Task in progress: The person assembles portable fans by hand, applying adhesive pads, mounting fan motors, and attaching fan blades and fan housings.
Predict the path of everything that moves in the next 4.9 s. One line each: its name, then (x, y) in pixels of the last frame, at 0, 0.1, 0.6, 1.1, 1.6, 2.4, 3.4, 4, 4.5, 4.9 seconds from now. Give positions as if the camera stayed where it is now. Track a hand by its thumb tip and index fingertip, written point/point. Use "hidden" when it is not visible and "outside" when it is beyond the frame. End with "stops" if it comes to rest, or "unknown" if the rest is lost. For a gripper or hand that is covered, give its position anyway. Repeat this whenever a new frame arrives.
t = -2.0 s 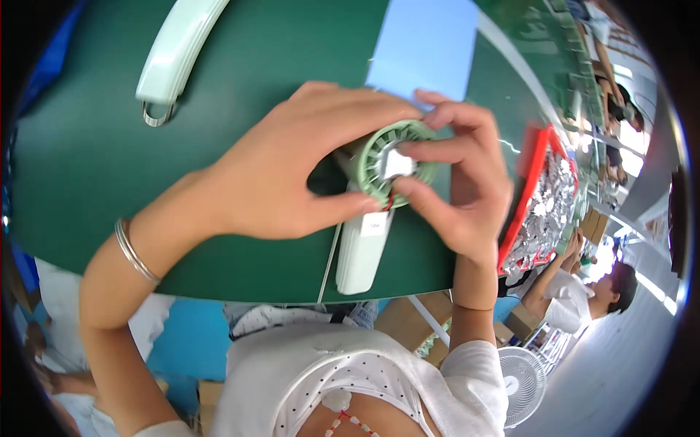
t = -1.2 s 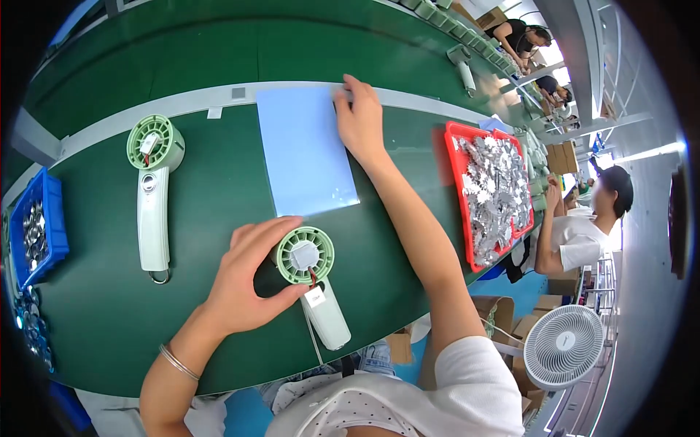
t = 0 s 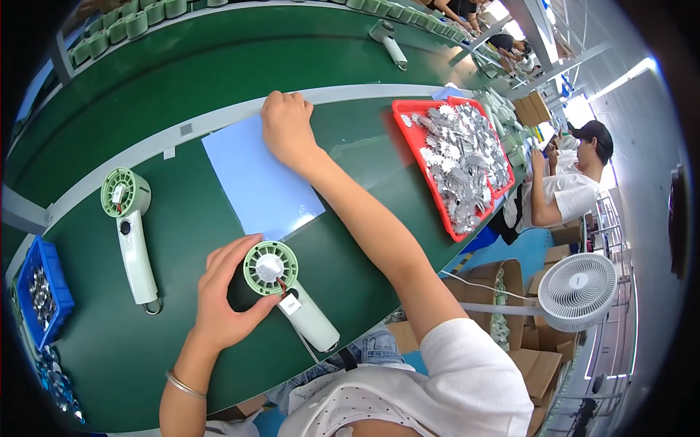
small blue adhesive pad: hidden hidden (275, 131) (285, 267) (284, 264) (285, 261) (274, 264) (273, 267) (280, 264) hidden
left hand: (275, 298)/(256, 241) (273, 299)/(254, 243) (284, 296)/(263, 237) (285, 296)/(266, 234) (282, 297)/(265, 235) (282, 297)/(265, 234) (287, 304)/(281, 286) (290, 298)/(272, 265) (296, 294)/(267, 234) (293, 294)/(268, 233)
right hand: (270, 114)/(271, 109) (265, 116)/(266, 111) (284, 134)/(298, 128) (291, 270)/(316, 248) (295, 263)/(316, 247) (304, 265)/(312, 249) (300, 299)/(300, 285) (303, 279)/(293, 261) (304, 263)/(293, 245) (307, 259)/(291, 242)

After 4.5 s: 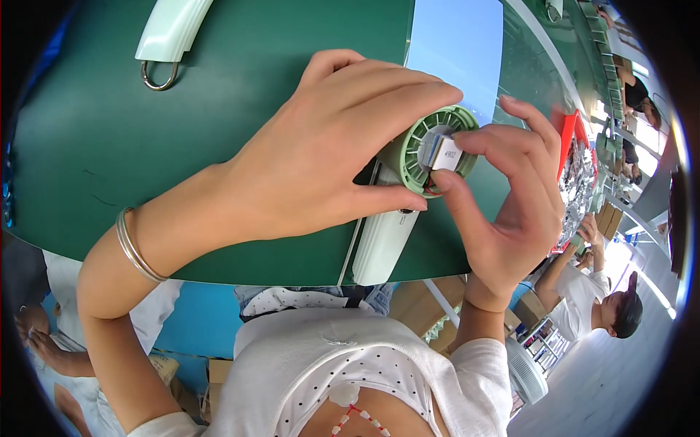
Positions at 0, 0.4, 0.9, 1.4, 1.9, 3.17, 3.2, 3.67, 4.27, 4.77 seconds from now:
small blue adhesive pad: hidden hidden hidden hidden hidden hidden hidden hidden (489, 6) (531, 20)
right hand: (445, 172)/(467, 144) (452, 170)/(469, 139) (447, 198)/(444, 175) (441, 190)/(453, 148) (437, 175)/(451, 141) (498, 10)/(499, 11) (497, 10)/(499, 11) (493, 9)/(495, 13) (492, 7)/(496, 9) (536, 27)/(549, 32)

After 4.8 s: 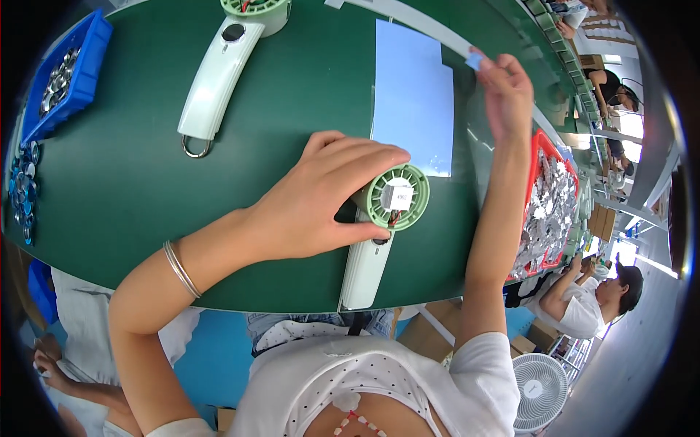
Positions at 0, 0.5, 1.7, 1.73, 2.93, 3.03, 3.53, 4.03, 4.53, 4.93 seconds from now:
small blue adhesive pad: (474, 60) (406, 205) (396, 190) (394, 194) stops
round silver metal cap: hidden hidden hidden hidden hidden hidden (55, 151) (96, 183) (375, 253) (400, 259)
left hand: (374, 232)/(408, 159) (373, 230)/(407, 156) (383, 241)/(411, 158) (387, 238)/(414, 157) unknown
right hand: (479, 64)/(492, 65) (415, 206)/(459, 198) (413, 197)/(424, 187) (420, 200)/(431, 189) (463, 173)/(462, 169) (461, 173)/(462, 168) (460, 180)/(463, 176) (466, 194)/(484, 177) (368, 280)/(499, 148) (374, 275)/(576, 132)

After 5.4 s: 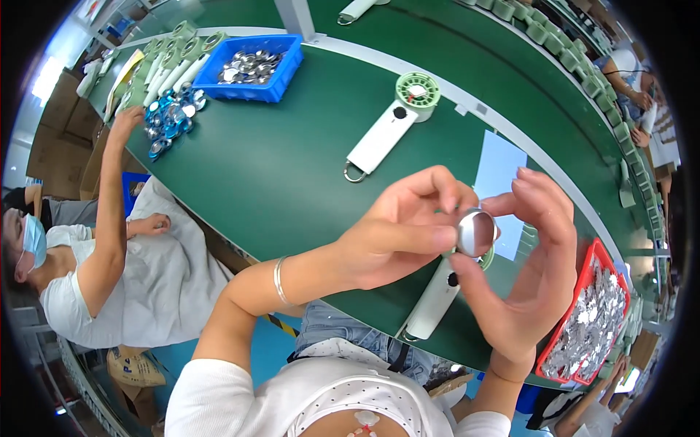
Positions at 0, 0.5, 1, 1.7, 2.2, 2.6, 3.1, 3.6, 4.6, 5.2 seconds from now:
mint green handheld fan: (447, 280) (447, 280) (445, 271) (438, 274) (450, 269) (531, 124) (518, 68) (491, 46) stops
mint green handheld fan: (394, 122) (394, 122) (394, 122) (394, 122) (394, 122) (396, 119) (412, 120) (417, 184) stops
mint green handheld fan: (626, 188) (626, 188) (626, 188) (626, 188) (626, 188) (626, 188) (626, 188) (626, 188) (602, 111) (620, 239)
round silver metal cap: (476, 233) (467, 232) (445, 228) (449, 227) (472, 237) (540, 87) (526, 47) (501, 27) stops
left hand: (448, 241)/(450, 201) (452, 278)/(480, 196) (455, 281)/(486, 223) (456, 284)/(483, 228) (419, 156)/(399, 97) (400, 146)/(387, 104) (403, 144)/(393, 107) (410, 208)/(400, 167) (387, 156)/(375, 121) (381, 168)/(379, 124)
right hand: (463, 258)/(515, 182) (482, 272)/(503, 226) (478, 270)/(488, 229) (472, 269)/(480, 239) (415, 303)/(492, 277) (520, 161)/(561, 120) (488, 75)/(520, 63) (553, 220)/(566, 206) (587, 131)/(613, 129) (560, 259)/(614, 260)

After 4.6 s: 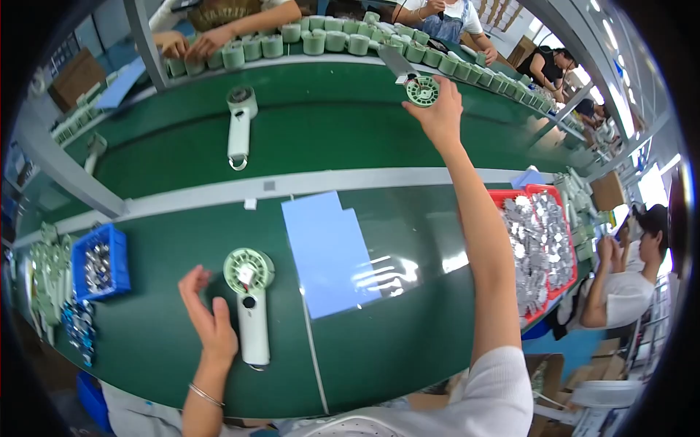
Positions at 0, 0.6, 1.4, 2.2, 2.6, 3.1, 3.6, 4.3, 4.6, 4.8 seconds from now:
mint green handheld fan: (250, 306) (250, 306) (250, 306) (250, 306) (254, 304) (276, 326) (280, 327) (289, 324) stops
mint green handheld fan: (409, 76) (448, 247) (445, 257) (425, 228) (409, 229) stops
silver finned heat sink: hidden hidden hidden hidden hidden (389, 278) (289, 276) (284, 285) stops
left hand: (219, 297)/(200, 266) (212, 319)/(193, 282) (204, 316)/(192, 281) (220, 307)/(208, 275) (244, 308)/(219, 275) (282, 328)/(244, 286) (285, 329)/(276, 321) (285, 320)/(280, 307) stops
right hand: (408, 106)/(435, 80) (425, 276)/(484, 245) (460, 281)/(475, 235) (429, 251)/(455, 219) (500, 242)/(504, 234) (406, 276)/(403, 259) (301, 276)/(294, 256) (295, 282)/(281, 267) (301, 278)/(284, 264) (295, 283)/(279, 268)

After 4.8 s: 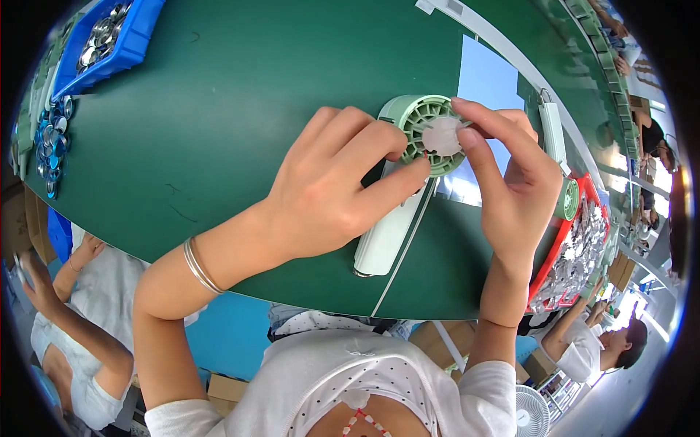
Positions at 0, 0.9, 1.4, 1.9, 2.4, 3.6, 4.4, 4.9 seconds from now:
silver finned heat sink: (442, 135) (431, 136) (426, 136) (428, 134) (423, 135) (433, 138) (425, 148) (431, 138)
left hand: (388, 181)/(419, 165) (387, 180)/(417, 162) (381, 171)/(415, 151) (381, 200)/(421, 80) (400, 196)/(429, 90) (403, 204)/(433, 94) stops
right hand: (457, 138)/(455, 107) (452, 182)/(430, 138) (539, 122)/(539, 107) (521, 101)/(522, 100) (523, 101)/(529, 99) (447, 156)/(491, 159) (448, 150)/(481, 155) (439, 156)/(475, 161)

